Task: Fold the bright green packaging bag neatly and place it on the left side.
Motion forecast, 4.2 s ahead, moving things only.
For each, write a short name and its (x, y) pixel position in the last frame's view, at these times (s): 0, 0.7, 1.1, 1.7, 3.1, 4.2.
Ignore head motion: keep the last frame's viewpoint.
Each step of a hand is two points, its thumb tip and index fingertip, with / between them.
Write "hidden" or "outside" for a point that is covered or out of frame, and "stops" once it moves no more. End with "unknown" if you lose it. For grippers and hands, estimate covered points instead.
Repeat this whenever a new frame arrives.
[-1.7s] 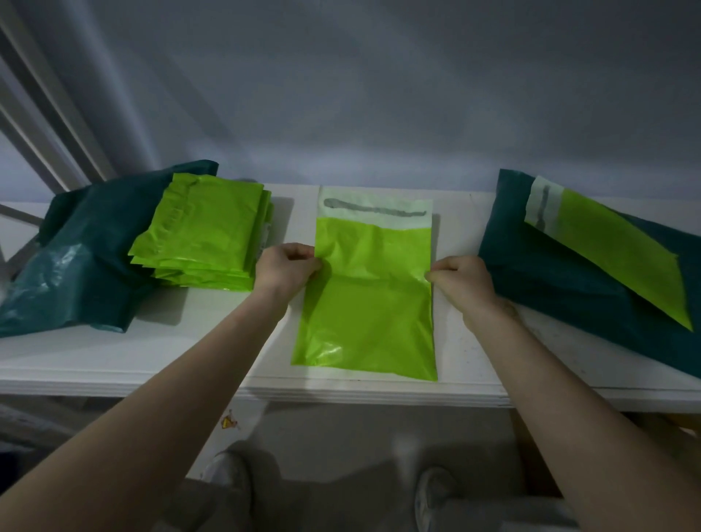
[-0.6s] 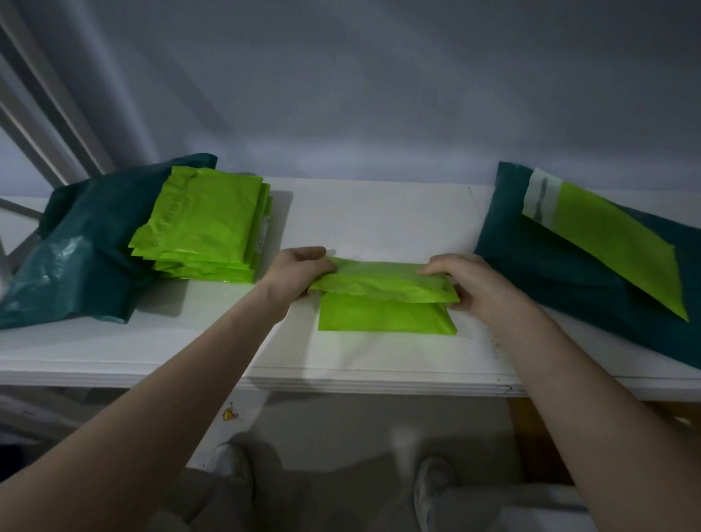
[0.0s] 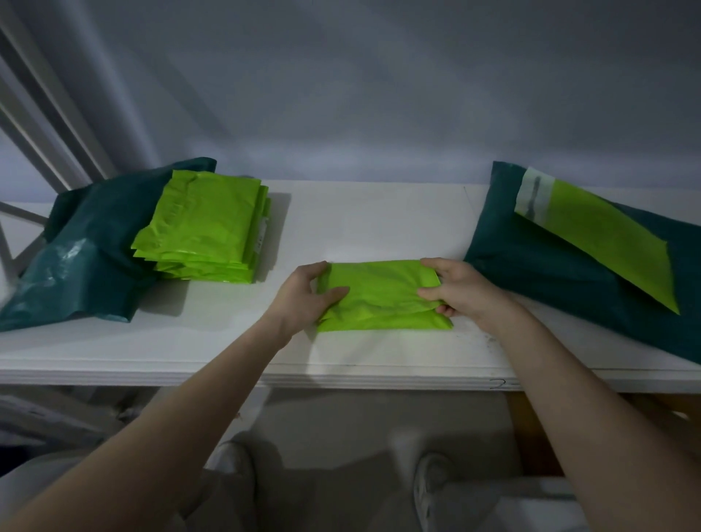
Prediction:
bright green packaging bag: (382, 295) (385, 297) (376, 295) (377, 278) (386, 274) (382, 268)
left hand: (348, 286)/(328, 260) (349, 289)/(324, 252) (371, 296)/(361, 261) (372, 273)/(360, 243) (341, 326)/(335, 304) (385, 320)/(377, 296)
right hand: (414, 291)/(418, 259) (421, 277)/(432, 253) (375, 290)/(383, 265) (377, 272)/(387, 243) (349, 325)/(356, 305) (396, 318)/(409, 308)

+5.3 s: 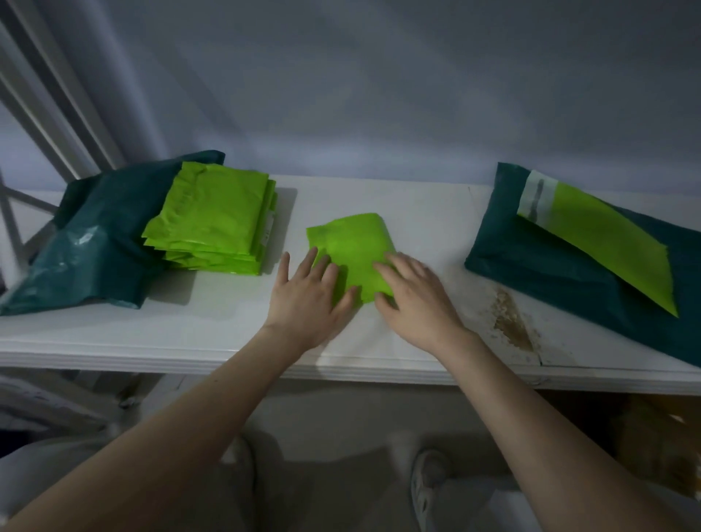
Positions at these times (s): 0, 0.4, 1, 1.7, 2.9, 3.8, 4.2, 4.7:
bright green packaging bag: (353, 258) (329, 242) (310, 232) (309, 235) (303, 233) stops
bright green packaging bag: (600, 235) (600, 235) (600, 235) (600, 235) (602, 228) (601, 193) (474, 206) (394, 260)
left hand: (358, 290)/(335, 271) (316, 281)/(313, 269) (309, 270)/(294, 269) (318, 257)/(308, 242) (568, 251)/(545, 251) (567, 165)/(574, 163) (417, 141)/(429, 148) (366, 235)/(335, 204)
right hand: (376, 291)/(375, 264) (335, 279)/(341, 249) (318, 269)/(314, 239) (342, 257)/(344, 240) (604, 262)/(621, 235) (616, 208)/(618, 191) (521, 184)/(517, 188) (434, 233)/(428, 237)

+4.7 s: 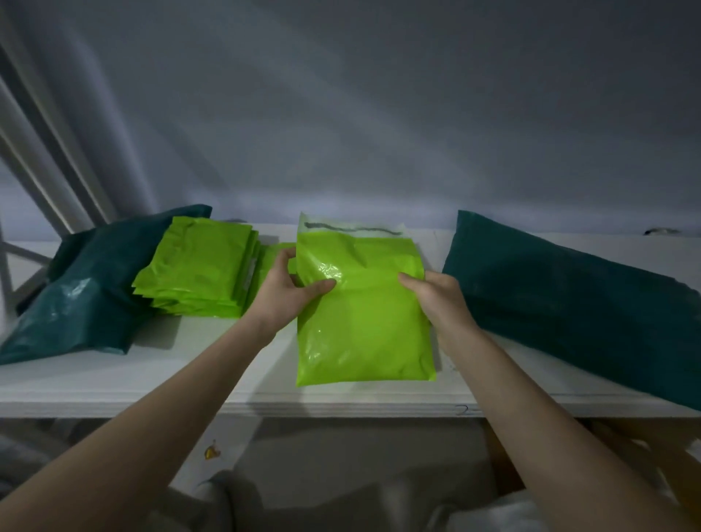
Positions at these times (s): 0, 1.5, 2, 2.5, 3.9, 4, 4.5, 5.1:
bright green packaging bag: (363, 302) (371, 331) (373, 332) (378, 319) (379, 332) stops
left hand: (335, 281)/(310, 253) (361, 324)/(353, 304) (323, 317)/(320, 305) (329, 298)/(325, 289) (325, 297)/(332, 282) (334, 295)/(330, 276) (339, 303)/(338, 292) (347, 323)/(334, 296)
right hand: (396, 277)/(391, 280) (373, 324)/(382, 293) (414, 326)/(423, 303) (419, 316)/(416, 312) (420, 306)/(420, 304) (416, 312)/(416, 302) (407, 314)/(419, 293) (414, 324)/(412, 292)

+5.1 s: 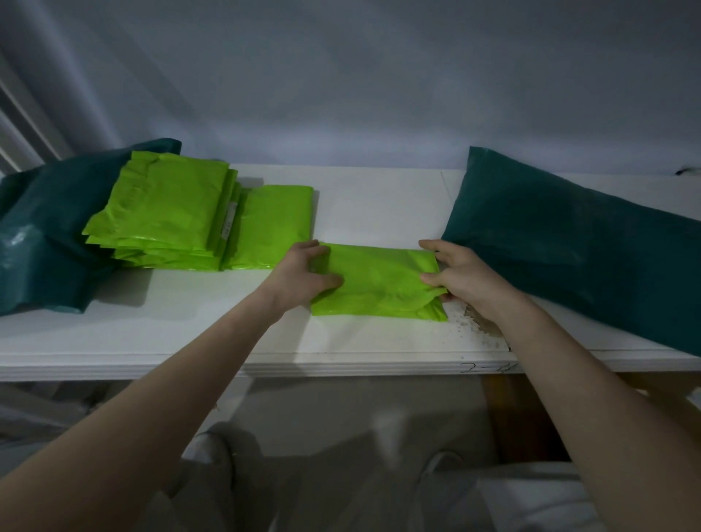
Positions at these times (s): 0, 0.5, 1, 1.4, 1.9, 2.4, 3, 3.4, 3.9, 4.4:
bright green packaging bag: (378, 282) (381, 282) (374, 281) (373, 281) (375, 283) (374, 278) (382, 269) (382, 260) stops
left hand: (343, 275)/(328, 245) (341, 279)/(323, 251) (371, 274)/(365, 243) (368, 273)/(370, 247) (372, 280)/(368, 248) (360, 270)/(356, 235) (321, 297)/(329, 274) (334, 306)/(330, 284) (346, 302)/(342, 277) (359, 284)/(345, 269)
right hand: (418, 276)/(416, 240) (417, 279)/(420, 263) (372, 271)/(380, 243) (373, 270)/(371, 247) (373, 275)/(391, 245) (380, 259)/(397, 231) (348, 321)/(351, 292) (343, 307)/(350, 288) (357, 305)/(370, 289) (405, 293)/(415, 290)

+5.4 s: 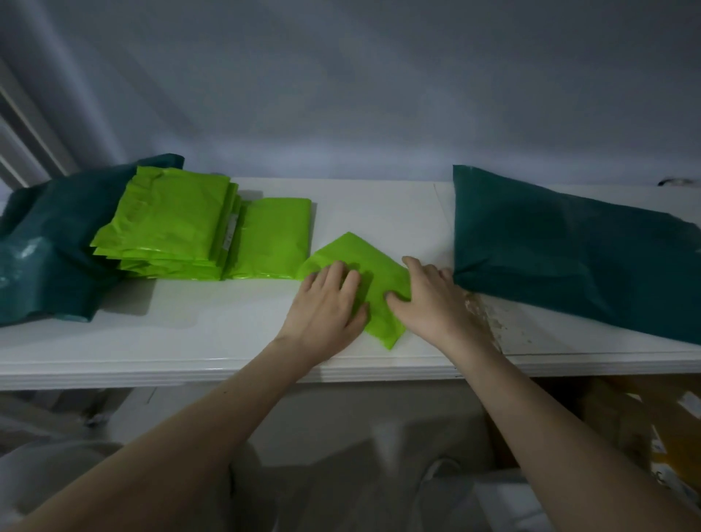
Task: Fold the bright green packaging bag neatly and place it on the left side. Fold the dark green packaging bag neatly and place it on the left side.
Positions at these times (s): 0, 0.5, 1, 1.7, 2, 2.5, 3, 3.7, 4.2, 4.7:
bright green packaging bag: (367, 285) (364, 280) (314, 228) (268, 226) (267, 228) (268, 226) (275, 228) stops
large dark green packaging bag: (578, 256) (578, 256) (578, 256) (578, 256) (578, 256) (578, 256) (638, 252) (607, 256) (561, 277) (506, 257)
left hand: (364, 307)/(346, 296) (336, 293)/(327, 259) (278, 241)/(281, 218) (260, 243)/(243, 225) (258, 244)/(239, 216) (283, 225)/(271, 193) (430, 242)/(416, 203) (456, 286)/(463, 264) (364, 255)/(384, 230) (412, 270)/(417, 256)
right hand: (387, 290)/(405, 260) (385, 290)/(396, 260) (335, 248)/(347, 221) (280, 251)/(301, 231) (280, 254)/(285, 226) (311, 242)/(317, 201) (493, 201)/(501, 150) (525, 302)/(531, 268) (480, 283)/(474, 251) (445, 257)/(478, 234)

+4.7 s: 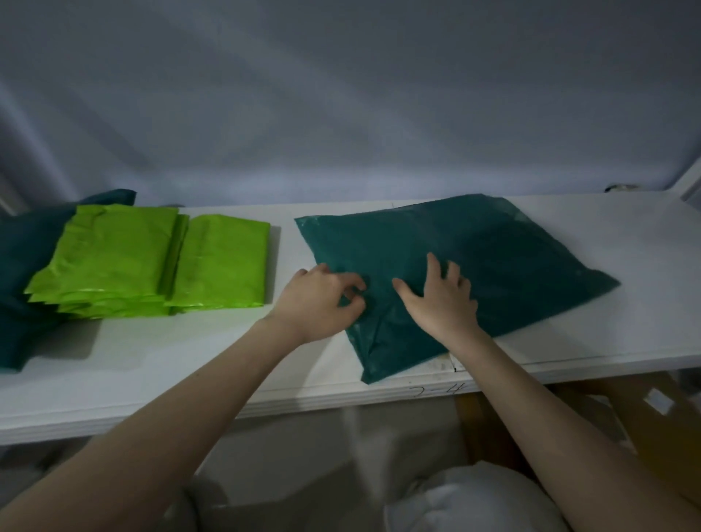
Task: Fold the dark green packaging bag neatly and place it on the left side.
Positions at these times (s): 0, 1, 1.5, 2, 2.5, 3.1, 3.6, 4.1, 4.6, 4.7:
large dark green packaging bag: (449, 274) (416, 311) (397, 315) (382, 286) (369, 232) (358, 295) (354, 296) (358, 289) (357, 301) (355, 296)
left hand: (361, 293)/(367, 278) (362, 253)/(347, 274) (324, 231)/(331, 222) (243, 160)/(257, 171) (199, 134)/(193, 84) (278, 209)/(276, 205) (280, 195)/(279, 160) (279, 206)/(255, 171) (341, 276)/(336, 259) (342, 273)/(334, 255)
right hand: (395, 277)/(429, 251) (487, 291)/(523, 284) (474, 252)/(470, 266) (504, 195)/(498, 211) (549, 156)/(535, 144) (449, 236)/(438, 215) (444, 201)/(442, 180) (432, 227)/(435, 188) (366, 283)/(383, 263) (367, 278)/(381, 260)

